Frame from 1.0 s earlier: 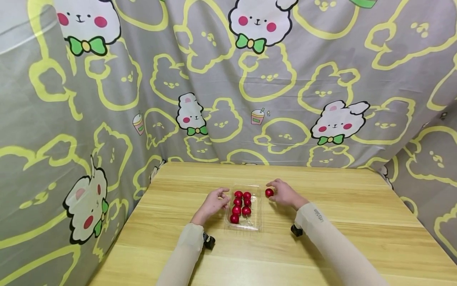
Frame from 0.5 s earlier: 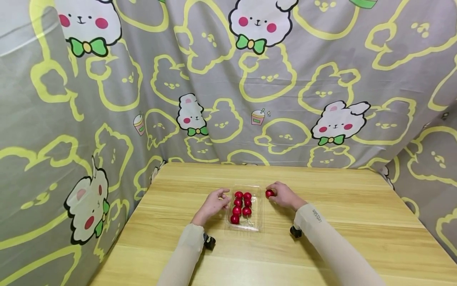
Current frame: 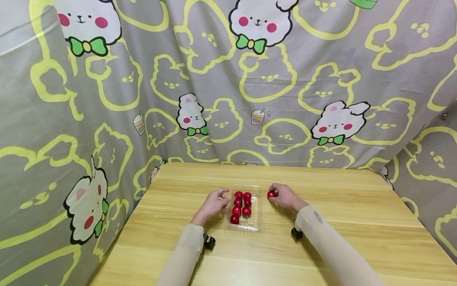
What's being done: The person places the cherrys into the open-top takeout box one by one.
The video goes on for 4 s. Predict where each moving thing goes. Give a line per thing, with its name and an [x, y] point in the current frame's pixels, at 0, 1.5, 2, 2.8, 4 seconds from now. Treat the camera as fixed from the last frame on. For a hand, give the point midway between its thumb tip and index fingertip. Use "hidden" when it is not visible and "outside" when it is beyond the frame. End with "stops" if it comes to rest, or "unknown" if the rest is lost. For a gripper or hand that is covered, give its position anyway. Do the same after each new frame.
red cherry: [271, 194] [260, 200] [252, 208] [246, 215] [245, 218]
right hand: [270, 197] [258, 202] [250, 212] [246, 219] [245, 220]

